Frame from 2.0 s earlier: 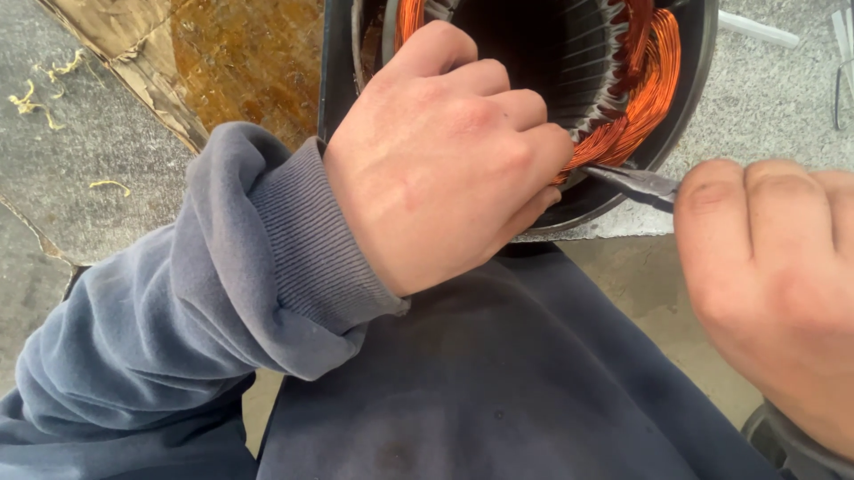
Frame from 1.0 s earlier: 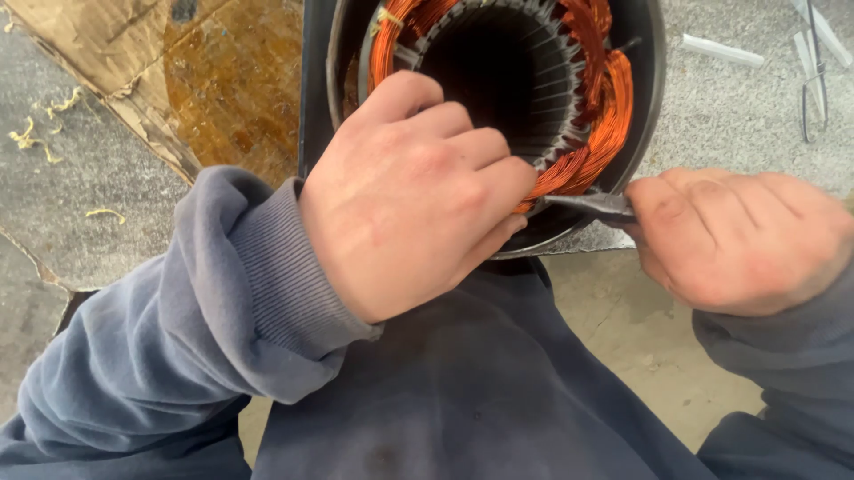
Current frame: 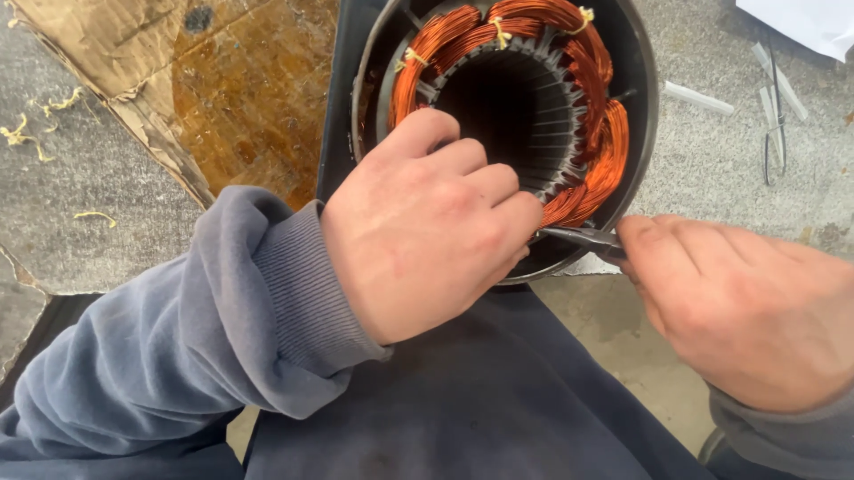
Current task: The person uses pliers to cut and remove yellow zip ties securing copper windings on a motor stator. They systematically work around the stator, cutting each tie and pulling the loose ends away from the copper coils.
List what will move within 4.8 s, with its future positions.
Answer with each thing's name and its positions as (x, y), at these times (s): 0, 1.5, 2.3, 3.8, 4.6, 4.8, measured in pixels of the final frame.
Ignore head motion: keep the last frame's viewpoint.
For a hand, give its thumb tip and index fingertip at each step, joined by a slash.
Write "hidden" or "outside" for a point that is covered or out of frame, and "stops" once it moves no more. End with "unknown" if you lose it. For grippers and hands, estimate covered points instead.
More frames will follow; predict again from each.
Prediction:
motor stator with copper windings: (502, 120) (502, 120) (502, 120) (496, 132) (508, 153) (518, 159)
needle-nose pliers: (607, 244) (631, 259) (484, 337) (643, 185) stops
yellow tie piece: (536, 233) (577, 267) hidden hidden hidden hidden
left hand: (507, 224)/(482, 234) (507, 233)/(486, 234) (451, 378)/(501, 338) (487, 257)/(495, 216) (496, 270)/(509, 244) (511, 303)/(529, 249)
right hand: (639, 250)/(641, 223) (659, 247)/(635, 221) (485, 336)/(475, 313) (508, 310)/(525, 222) (511, 332)/(534, 256) (513, 333)/(544, 252)

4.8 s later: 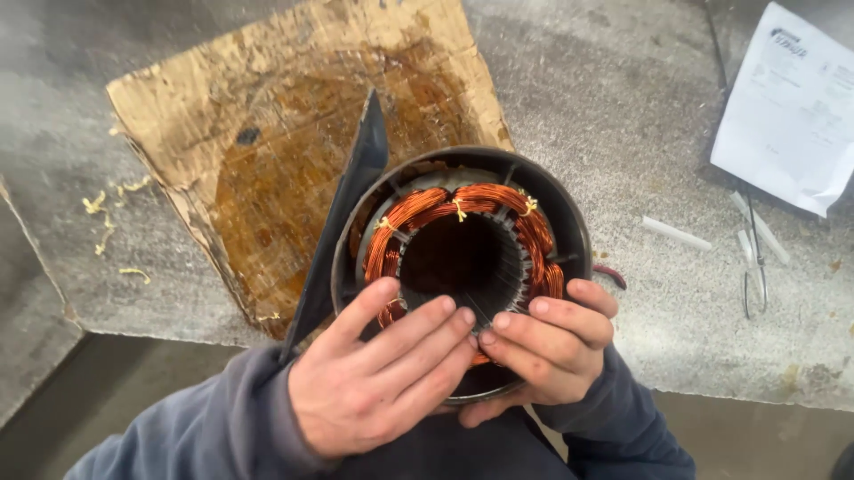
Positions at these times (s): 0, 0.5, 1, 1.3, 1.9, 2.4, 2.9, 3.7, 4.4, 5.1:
motor stator with copper windings: (459, 269) (503, 304) (484, 286) (472, 225) stops
needle-nose pliers: (607, 275) (607, 275) (607, 275) (582, 273) (686, 289) (560, 339) (509, 326) (512, 330) (492, 348) (438, 389)
yellow tie piece: (514, 385) (514, 385) (514, 385) (514, 385) (514, 385) (514, 385) (514, 385) hidden hidden (433, 404)
left hand: (446, 388)/(466, 342) (375, 133)/(438, 66) (302, 225)/(312, 200) (394, 328)/(392, 290) (442, 364)/(467, 330) (460, 348)/(461, 336) (457, 327)/(482, 316) (449, 342)/(482, 317) (454, 350)/(445, 337) (430, 440)/(448, 414)
right hand: (456, 409)/(489, 340) (564, 449)/(640, 309) (624, 346)/(603, 215) (567, 266)/(596, 232) (709, 324)/(684, 284) (594, 341)/(592, 325) (568, 341)/(564, 329) (564, 327)/(557, 326) (501, 344)/(513, 336) (446, 374)/(438, 350)

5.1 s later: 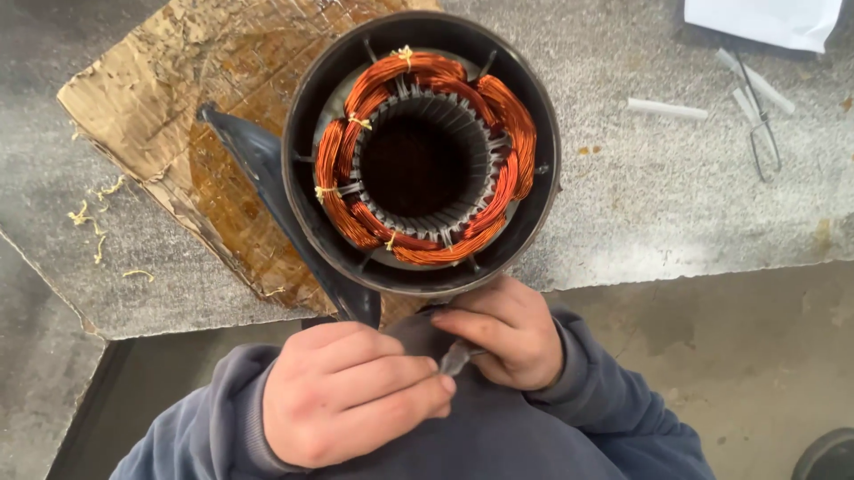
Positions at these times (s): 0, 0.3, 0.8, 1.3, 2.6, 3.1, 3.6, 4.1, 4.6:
needle-nose pliers: (462, 353) (470, 375) (568, 277) (548, 259) (538, 256) (577, 294) (480, 359) (598, 266) (596, 256)
yellow tie piece: (442, 373) (335, 307) (119, 174) stops
yellow tie piece: hidden hidden hidden (476, 249) hidden (544, 309) (441, 393) (254, 319) (3, 219)
left hand: (437, 414)/(448, 384) (390, 426)/(418, 404) (157, 272)/(150, 234) (442, 247)/(440, 245) (441, 265)/(431, 264) (442, 288)/(426, 279) (432, 426)/(483, 404) (159, 370)/(147, 375) (401, 275)/(431, 245)
right hand: (462, 337)/(443, 315) (478, 355)/(448, 341) (613, 268)/(601, 243) (600, 254)/(581, 224) (581, 217)/(549, 223) (563, 262)/(580, 255) (473, 328)/(473, 306) (629, 267)/(628, 216) (647, 253)/(642, 212)

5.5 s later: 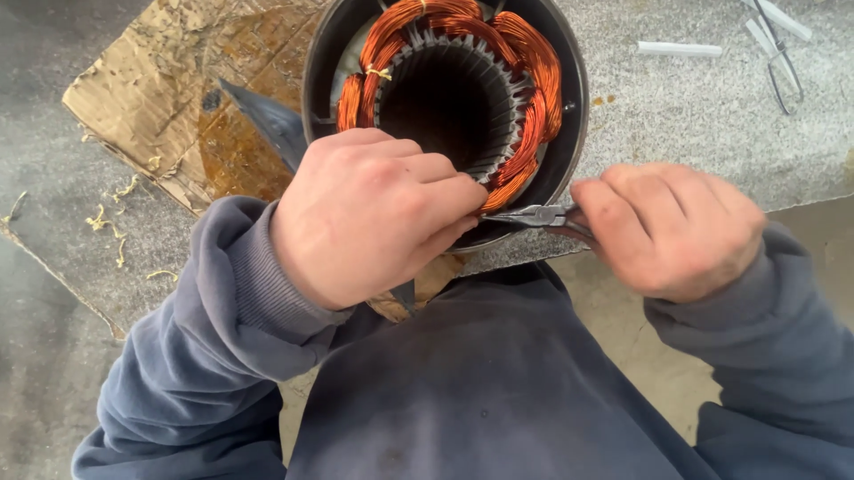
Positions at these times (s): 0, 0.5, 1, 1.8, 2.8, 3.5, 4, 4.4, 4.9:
needle-nose pliers: (550, 216) (547, 216) (531, 301) (528, 341) (549, 256) (567, 232) (581, 229) (606, 224) (600, 293)
yellow tie piece: (483, 217) (481, 222) (494, 311) hidden hidden hidden hidden hidden hidden
left hand: (467, 225)/(459, 209) (463, 233)/(442, 222) (451, 317)/(470, 231) (75, 293)/(43, 260) (470, 243)/(485, 214) (466, 238)/(472, 221) (463, 244)/(456, 231) (459, 233)/(452, 224) (455, 265)/(450, 238)
right hand: (591, 196)/(589, 174) (594, 174)/(571, 170) (530, 261)/(551, 253) (525, 357)/(502, 334) (602, 265)/(594, 221) (630, 244)/(595, 211) (633, 246)/(604, 208) (620, 231)/(628, 237) (612, 264)/(598, 244)

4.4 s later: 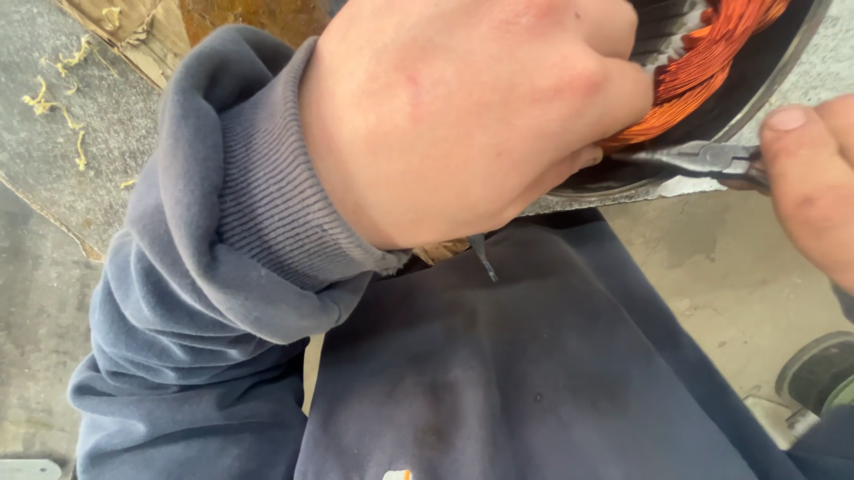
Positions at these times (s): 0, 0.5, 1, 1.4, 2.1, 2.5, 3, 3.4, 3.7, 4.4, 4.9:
needle-nose pliers: (718, 160) (729, 243) (708, 174) (723, 171) (730, 178) (729, 214) (727, 210) (709, 172) (711, 176) (681, 326) (615, 282)
yellow tie piece: hidden (607, 176) (607, 176) (607, 176) (607, 176) (608, 171) (608, 166) (609, 163) (610, 165) (588, 356) (627, 283)
left hand: (584, 130)/(572, 116) (567, 178)/(569, 136) (581, 164)/(585, 135) (580, 138)/(564, 127) (567, 120)/(569, 106) (569, 128)/(556, 125) (579, 160)/(579, 132) (597, 153)/(590, 128) (593, 154)/(562, 132) (573, 166)/(559, 141) (555, 327)/(639, 271)
right hand: (737, 171)/(746, 179) (749, 207)/(755, 174) (799, 201)/(774, 138) (781, 202)/(774, 166) (771, 210)/(752, 174) (760, 258)/(750, 217) (807, 220)/(770, 175) (776, 193)/(761, 172) (772, 203)/(756, 164) (739, 274)/(725, 263) (614, 264)/(592, 237)

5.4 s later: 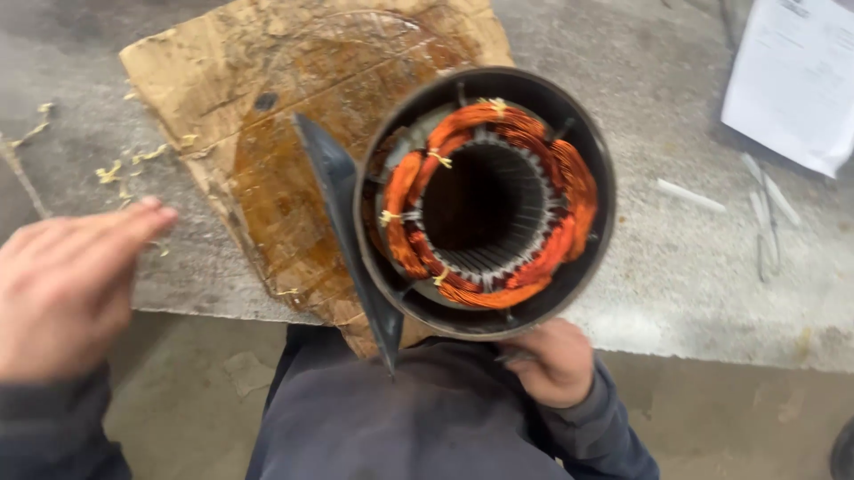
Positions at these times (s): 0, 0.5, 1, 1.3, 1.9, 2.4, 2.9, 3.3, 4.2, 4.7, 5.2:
motor stator with copper windings: (483, 204) (483, 204) (507, 226) (500, 245) (509, 195) stops
needle-nose pliers: (514, 353) (540, 352) (592, 335) (600, 325) (621, 323) (575, 323) (572, 313) (569, 313) (554, 307) (556, 301) (550, 348)
yellow tie piece: (440, 279) (440, 279) (440, 279) (440, 279) (440, 279) (440, 279) (440, 279) (465, 279) (519, 280) (522, 284) (523, 347)
left hand: (131, 242)/(166, 214) (60, 162)/(43, 108) (340, 238)/(362, 123) (347, 287)/(347, 202) (372, 338)/(374, 313) (496, 320)/(501, 291) (498, 319)/(518, 283) (501, 315)/(520, 278) (485, 327)/(506, 248) (488, 326)/(505, 249) (494, 340)/(517, 261)
right hand: (514, 356)/(505, 334) (550, 324)/(560, 306) (534, 328)/(598, 292) (530, 309)/(583, 275) (611, 312)/(619, 288) (625, 352)/(611, 311) (642, 362)/(626, 310) (604, 324)/(593, 295) (583, 319)/(569, 293) (585, 313)/(571, 291) (545, 336)/(561, 330)

